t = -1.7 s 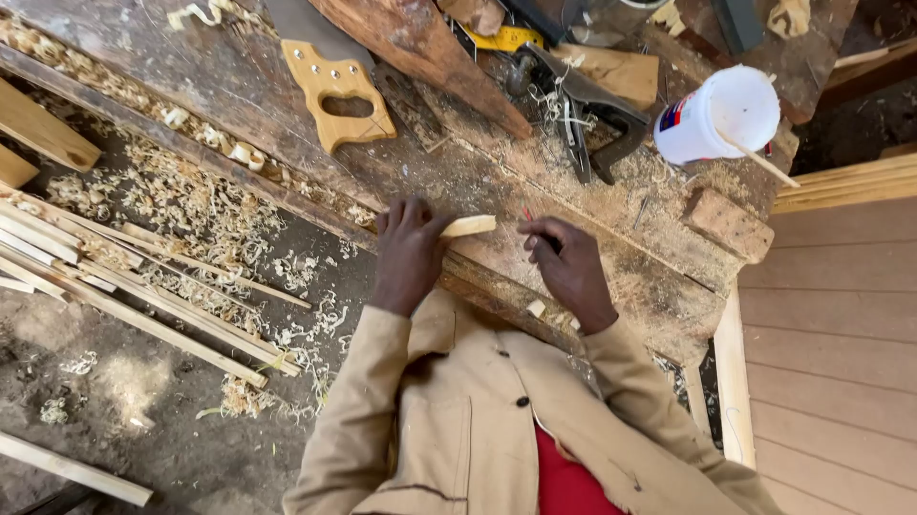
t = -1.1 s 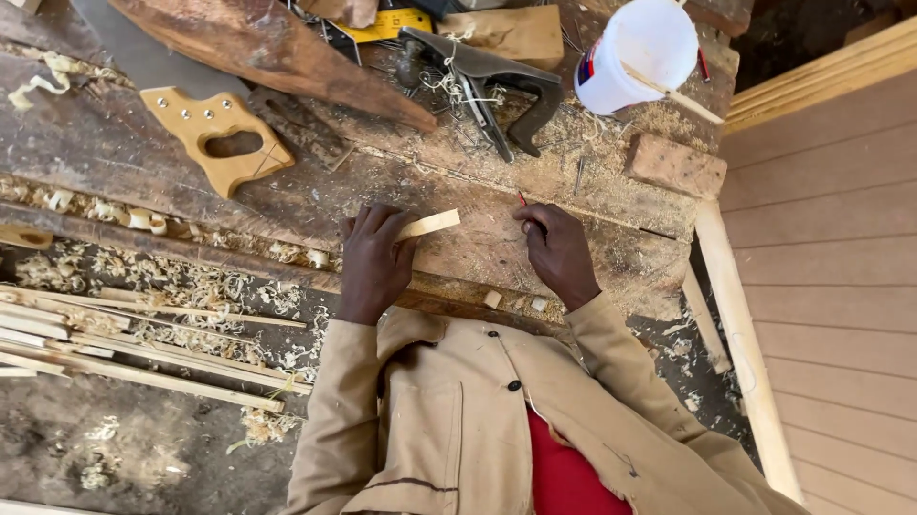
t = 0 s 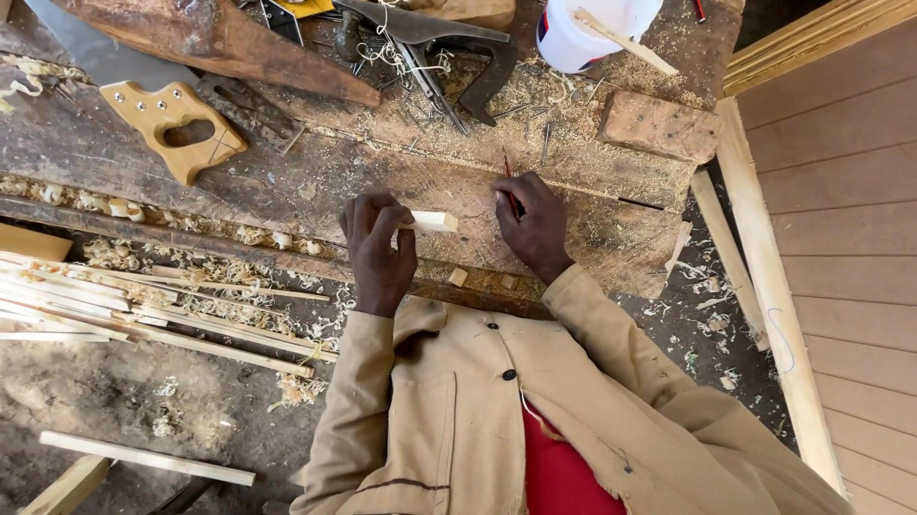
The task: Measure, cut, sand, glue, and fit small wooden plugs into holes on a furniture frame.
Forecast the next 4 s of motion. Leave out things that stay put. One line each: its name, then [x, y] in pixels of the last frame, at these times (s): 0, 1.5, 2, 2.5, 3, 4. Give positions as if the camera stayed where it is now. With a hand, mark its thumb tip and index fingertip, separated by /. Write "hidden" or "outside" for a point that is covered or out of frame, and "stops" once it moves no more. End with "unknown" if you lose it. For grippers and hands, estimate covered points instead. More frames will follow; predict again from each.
red pencil: [510, 183] [509, 183] [521, 169] [512, 173] [516, 202] hidden
yellow and black try square: [301, 7] [301, 7] [301, 7] [301, 7] [250, 35] [527, 200]
tapered reddish-brown wood piece: [201, 31] [201, 31] outside [133, 80] stops
left hand: [406, 223]/[407, 220] [309, 124]/[306, 104] [321, 88]/[293, 68] [215, 13]/[211, 12] [258, 64]/[220, 60] [420, 218]/[409, 206]
right hand: [498, 195]/[496, 189] [498, 191]/[496, 183] [505, 175]/[508, 167] [500, 178]/[502, 169] [505, 204]/[506, 199] [539, 231]/[537, 222]

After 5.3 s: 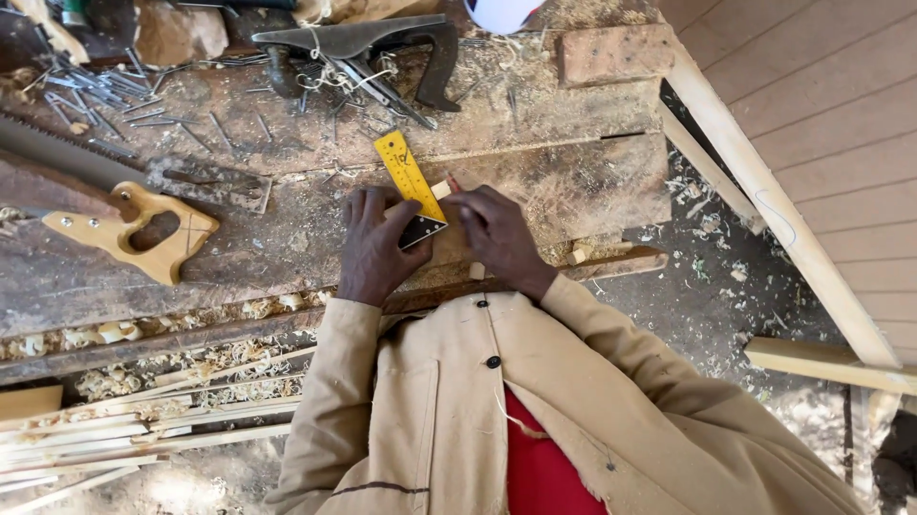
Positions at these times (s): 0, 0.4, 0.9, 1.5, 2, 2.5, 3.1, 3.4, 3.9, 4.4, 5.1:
small pale wooden strip: [434, 192] [434, 193] [436, 194] [436, 195] [437, 194] [390, 224] [388, 222] [387, 223] [382, 222] stops
red pencil: [456, 187] [456, 194] [448, 198] [454, 177] [460, 159] [426, 190] [425, 191] [425, 189] [440, 226] [443, 227] [436, 215]
yellow and black try square: [411, 183] [411, 184] [413, 184] [410, 185] [409, 182] [360, 206] [361, 203] [360, 205] [357, 201] [360, 200] [352, 201]
left hand: [426, 239]/[414, 205] [425, 239]/[419, 210] [427, 240]/[422, 210] [427, 243]/[424, 210] [430, 248]/[425, 219] [407, 252]/[386, 226] [410, 243]/[389, 223] [413, 236]/[386, 223] [411, 237]/[385, 227] [420, 235]/[393, 228] [414, 233]/[387, 223]
right hand: [455, 213]/[446, 203] [466, 201]/[455, 184] [453, 207]/[444, 190] [458, 211]/[450, 194] [460, 200]/[453, 177] [431, 227]/[438, 219] [430, 226]/[436, 217] [436, 215]/[427, 205] [438, 236]/[419, 217] [441, 235]/[419, 215] [435, 222]/[420, 216]

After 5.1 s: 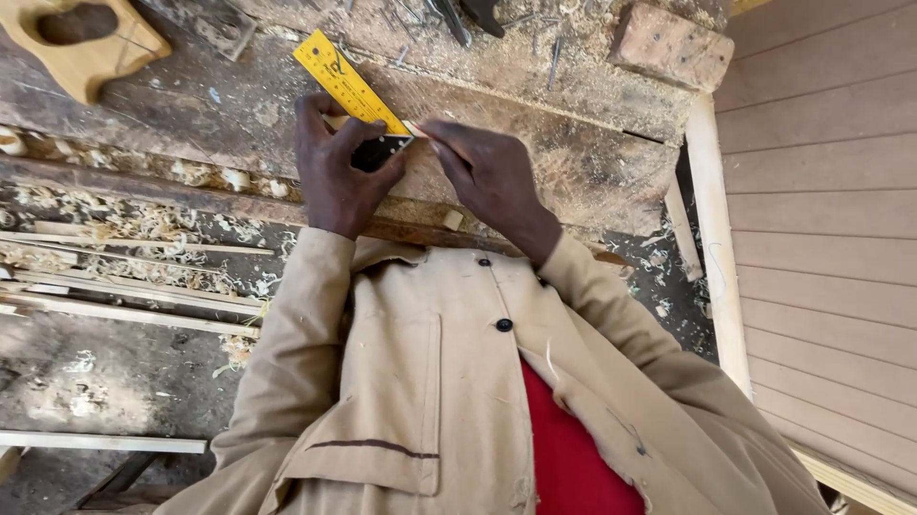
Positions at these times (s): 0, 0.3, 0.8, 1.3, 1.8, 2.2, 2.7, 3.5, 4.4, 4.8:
small pale wooden strip: [375, 126] [385, 129] [374, 107] [364, 92] [392, 93] [372, 124] [355, 121] hidden [358, 123] [386, 139]
red pencil: [441, 145] [500, 101] [594, 30] [578, 41] stops
yellow and black try square: [354, 92] [358, 97] [264, 57] outside outside stops
hand saw with wooden handle: [72, 31] [72, 31] [72, 31] [72, 31] outside outside outside outside [536, 21] [500, 62]
left hand: [409, 156]/[383, 133] [404, 159]/[381, 137] [315, 144]/[307, 133] outside [89, 35]/[9, 19] [92, 37]/[42, 38] outside outside [330, 63]/[316, 20] [366, 147]/[369, 129]
right hand: [438, 152]/[423, 139] [478, 159]/[474, 158] [578, 53]/[646, 4] [416, 122]/[403, 81] [426, 124]/[427, 93] [401, 146]/[401, 116] [368, 141]/[367, 112] [325, 101]/[267, 33] [608, 219]/[630, 185] [589, 229]/[604, 190]

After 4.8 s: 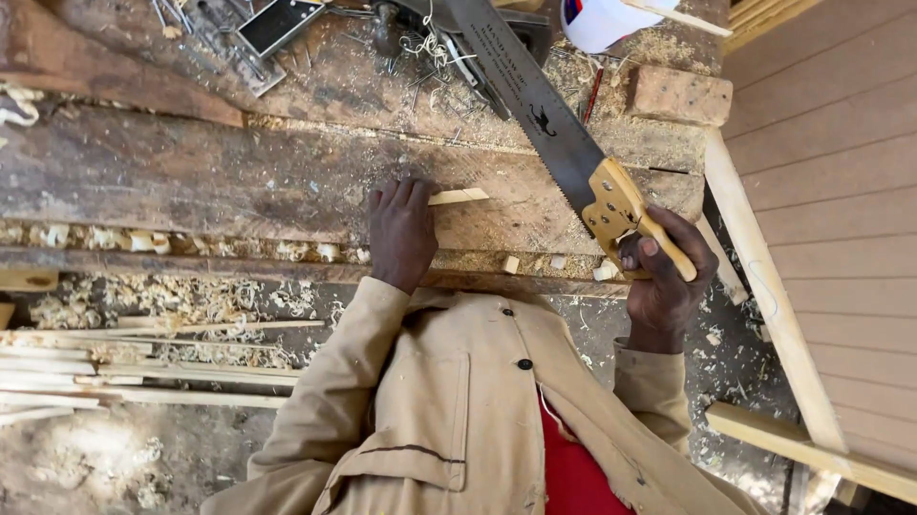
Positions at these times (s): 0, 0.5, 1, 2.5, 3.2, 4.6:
small pale wooden strip: [447, 197] [479, 213] [503, 219] [501, 216] [427, 220] [427, 220]
hand saw with wooden handle: [552, 122] [551, 165] [573, 199] [652, 246] [791, 40] [699, 83]
left hand: [430, 207]/[432, 191] [488, 222]/[465, 210] [494, 208]/[474, 216] [481, 194]/[470, 202] [578, 134]/[573, 128] [512, 210]/[516, 205]
right hand: [648, 243]/[653, 210] [665, 248]/[663, 220] [684, 259]/[669, 234] [745, 306]/[728, 276] [769, 128]/[796, 99] [514, 81]/[516, 36]

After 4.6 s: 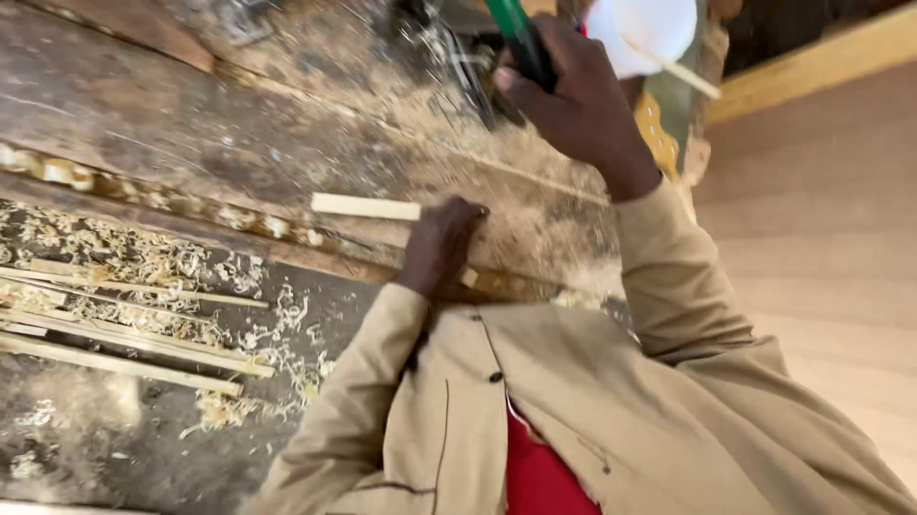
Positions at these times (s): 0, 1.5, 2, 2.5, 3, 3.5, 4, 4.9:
small pale wooden strip: [367, 207] [367, 207] [367, 207] [367, 207] [375, 214] [467, 222] [487, 236] [501, 235]
hand saw with wooden handle: [668, 114] [668, 114] [668, 114] [668, 114] [668, 114] [689, 118] [706, 150] [617, 331]
green and black claw hammer: [516, 29] [551, 249] [579, 253] [494, 141] outside hidden hidden hidden
left hand: [476, 213]/[482, 209] [486, 217]/[496, 211] [482, 219]/[494, 212] [461, 224]/[470, 211] [354, 212]/[356, 188] [430, 233]/[450, 214] [446, 231]/[467, 217] [484, 216]/[468, 208]
right hand: [500, 76]/[511, 30] [557, 295]/[566, 311] [578, 299]/[577, 301] [512, 187]/[526, 183] outside [652, 221]/[679, 170] [683, 182]/[713, 161] [689, 408]/[679, 376]

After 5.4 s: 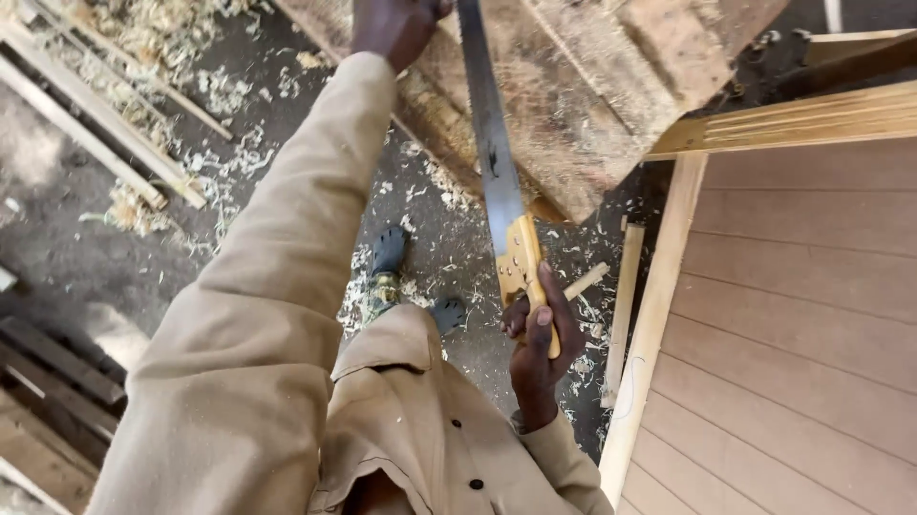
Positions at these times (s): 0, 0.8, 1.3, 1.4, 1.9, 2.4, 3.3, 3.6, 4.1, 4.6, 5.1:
small pale wooden strip: [446, 15] [450, 25] [435, 2] [460, 31] [446, 17] [425, 6] [441, 2] outside outside outside outside
hand saw with wooden handle: [496, 164] [485, 154] [489, 163] [498, 144] [485, 132] [456, 117] [449, 124] [438, 77] [439, 64] [451, 36] [433, 42]
left hand: outside [447, 1]/[445, 8] outside [448, 8]/[441, 11] outside/[437, 6] outside outside outside [420, 19]/[422, 15] outside outside
right hand: [545, 310]/[542, 270] [544, 313]/[541, 274] [555, 319]/[548, 282] [562, 288]/[553, 249] [550, 278]/[547, 238] [527, 254]/[528, 215] [529, 296]/[528, 260] [527, 227]/[528, 191] [530, 226]/[528, 188] [529, 200]/[527, 163] [522, 221]/[520, 189]

